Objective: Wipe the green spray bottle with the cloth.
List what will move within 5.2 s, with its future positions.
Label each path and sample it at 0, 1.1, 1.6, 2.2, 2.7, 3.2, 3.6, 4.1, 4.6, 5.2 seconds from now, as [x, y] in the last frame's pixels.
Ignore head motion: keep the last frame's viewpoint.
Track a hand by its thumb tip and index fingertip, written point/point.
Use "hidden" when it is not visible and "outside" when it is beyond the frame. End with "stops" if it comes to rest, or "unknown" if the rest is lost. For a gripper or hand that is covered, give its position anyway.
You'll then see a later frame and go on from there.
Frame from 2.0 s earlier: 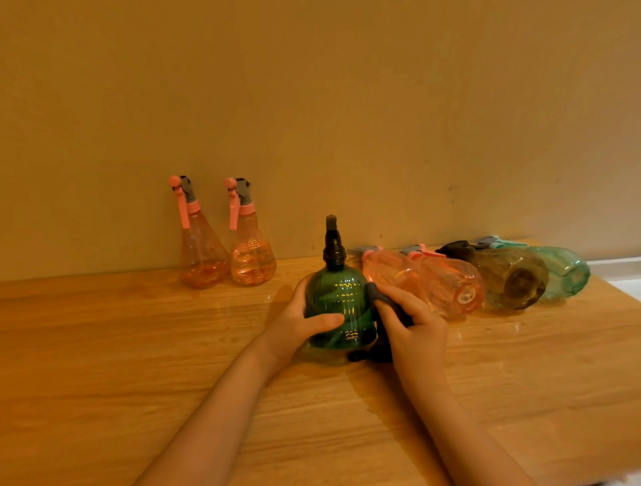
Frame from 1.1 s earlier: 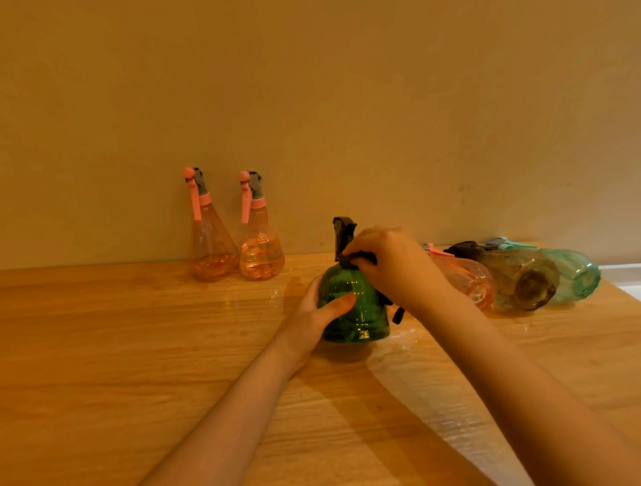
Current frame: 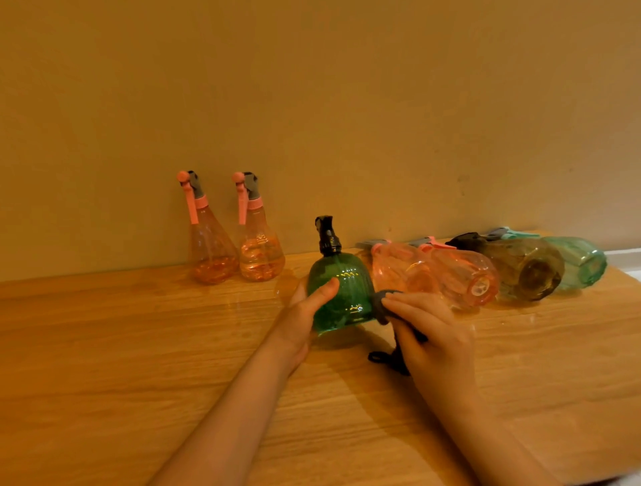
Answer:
dark gray cloth: [393, 326] [371, 305] [366, 317] [365, 267] [376, 338] [365, 340] [373, 340] [368, 309] [369, 327] [384, 340]
right hand: [391, 309]/[383, 296] [372, 319]/[359, 309] [371, 319]/[359, 306] [353, 239]/[340, 232] [374, 322]/[362, 306] [363, 324]/[352, 312] [370, 319]/[362, 307] [365, 276]/[357, 262] [370, 303]/[360, 288] [380, 315]/[377, 298]

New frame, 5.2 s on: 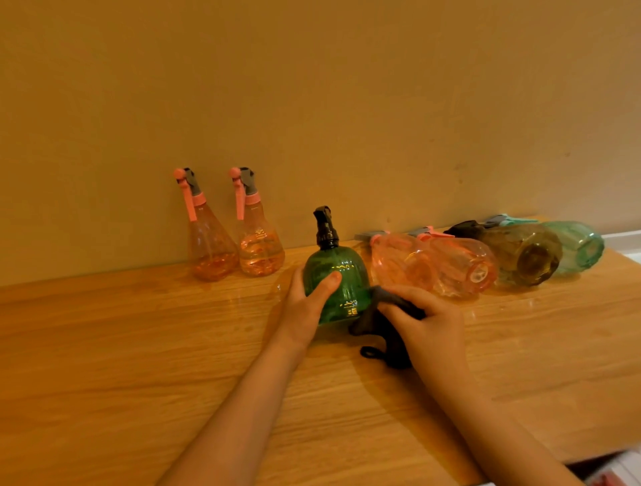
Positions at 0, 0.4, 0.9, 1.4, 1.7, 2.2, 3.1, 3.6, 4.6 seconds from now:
dark gray cloth: [385, 329] [381, 258] [375, 323] [390, 337] [390, 298] [378, 313] [382, 327] [361, 267] [372, 329]
right hand: [380, 304]/[376, 287] [378, 232]/[373, 224] [366, 303]/[357, 291] [374, 308]/[372, 294] [381, 262]/[379, 251] [364, 283]/[356, 269] [370, 297]/[367, 285] [346, 241]/[335, 235] [354, 300]/[348, 290]

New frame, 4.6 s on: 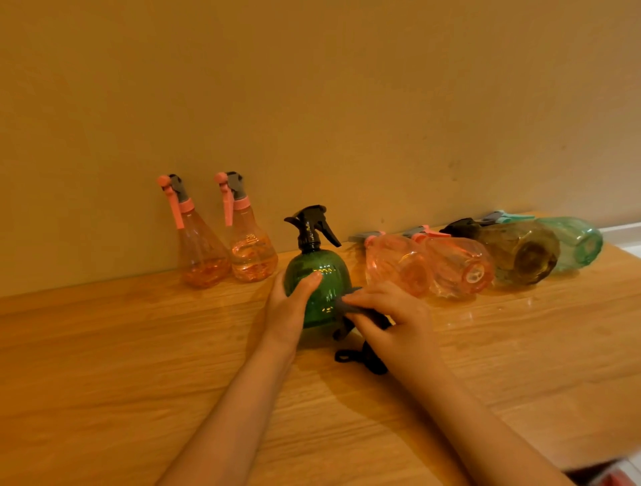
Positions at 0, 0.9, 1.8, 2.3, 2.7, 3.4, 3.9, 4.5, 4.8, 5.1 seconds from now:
dark green spray bottle with black trigger: [317, 271] [329, 279] [318, 275] [319, 275] [321, 277] [310, 274] [320, 274] [322, 275] [325, 277] [312, 276]
dark gray cloth: [365, 336] [366, 278] [350, 329] [359, 325] [356, 281] [364, 351] [366, 347] [366, 291] [363, 292] [363, 339]
left hand: [322, 274]/[314, 260] [339, 295]/[328, 261] [330, 272]/[313, 258] [319, 277]/[317, 259] [326, 285]/[319, 262] [318, 266]/[304, 256] [322, 276]/[316, 259] [327, 283]/[322, 262] [330, 284]/[323, 263] [310, 273]/[305, 260]
right hand: [345, 306]/[339, 296] [344, 242]/[333, 239] [345, 313]/[336, 302] [348, 296]/[341, 284] [339, 249]/[325, 247] [349, 325]/[345, 312] [354, 317]/[349, 303] [354, 251]/[340, 251] [358, 256]/[341, 254] [358, 312]/[348, 302]

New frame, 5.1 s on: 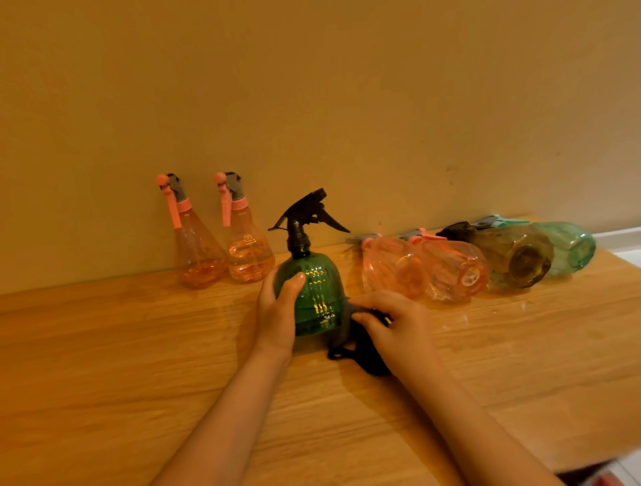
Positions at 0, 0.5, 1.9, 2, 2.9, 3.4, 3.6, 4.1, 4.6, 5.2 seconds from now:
dark green spray bottle with black trigger: [309, 278] [307, 275] [336, 311] [335, 308] [310, 278] [309, 278] [316, 282] [320, 282] stops
dark gray cloth: [359, 341] [354, 348] [386, 328] [386, 326] [355, 343] [362, 343] [366, 341] [367, 303] [360, 309] [369, 316]
left hand: [307, 274]/[302, 262] [315, 264]/[292, 258] [337, 295]/[347, 294] [336, 298]/[346, 293] [284, 259]/[299, 260] [292, 252]/[303, 261] [317, 272]/[314, 264] [328, 298]/[321, 263] stops
right hand: [353, 314]/[344, 304] [345, 317]/[335, 309] [373, 293]/[367, 280] [376, 293]/[367, 281] [347, 320]/[337, 304] [350, 314]/[343, 300] [353, 310]/[348, 300] [349, 266]/[342, 258] [340, 281]/[338, 258] [355, 284]/[353, 267]

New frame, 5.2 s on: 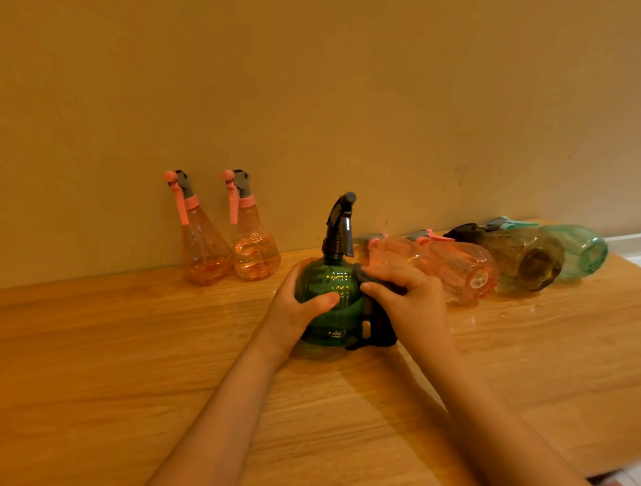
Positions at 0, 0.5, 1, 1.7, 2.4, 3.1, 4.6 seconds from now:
dark green spray bottle with black trigger: [330, 284] [320, 277] [324, 278] [322, 276] [320, 276] [321, 275] [315, 271]
dark gray cloth: [377, 317] [368, 347] [376, 337] [373, 324] [365, 347] [372, 342] [366, 338]
left hand: [339, 300]/[331, 265] [321, 281]/[319, 263] [343, 303]/[320, 260] [325, 296]/[321, 267] [322, 282]/[319, 265] [324, 283]/[321, 265] [324, 274]/[304, 249]
right hand: [362, 284]/[361, 266] [346, 327]/[342, 301] [357, 307]/[359, 294] [354, 297]/[351, 280] [346, 329]/[342, 305] [355, 317]/[353, 301] [345, 318]/[340, 297]

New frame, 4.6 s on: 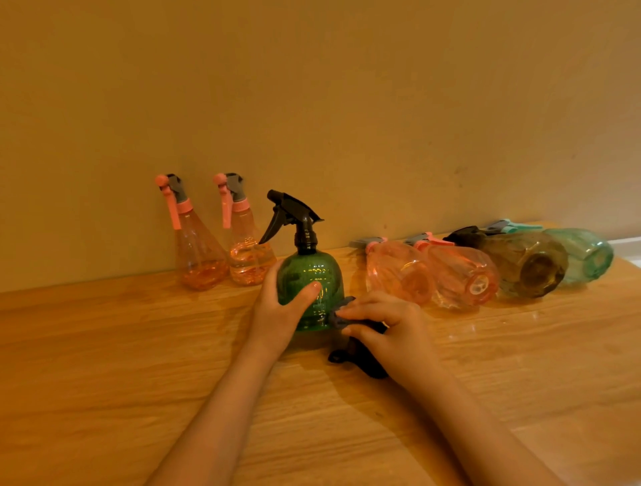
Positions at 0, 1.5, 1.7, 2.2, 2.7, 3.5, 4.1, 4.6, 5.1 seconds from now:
dark green spray bottle with black trigger: [309, 277] [308, 276] [304, 278] [310, 280] [315, 285] [312, 283] [296, 276] [307, 281] [319, 289]
dark gray cloth: [361, 347] [367, 343] [362, 347] [362, 342] [369, 333] [363, 336] [354, 345] [361, 342] [367, 324]
left hand: [319, 280]/[298, 254] [310, 272]/[296, 255] [309, 281]/[299, 260] [318, 292]/[303, 257] [323, 301]/[318, 264] [321, 294]/[312, 259] [286, 273]/[291, 259] [305, 281]/[307, 266] [326, 310]/[320, 267]
right hand: [340, 326]/[334, 305] [348, 320]/[348, 306] [343, 323]/[338, 306] [344, 314]/[341, 299] [351, 304]/[350, 286] [349, 302]/[349, 294] [333, 326]/[326, 308] [342, 316]/[339, 300] [354, 292]/[352, 276]

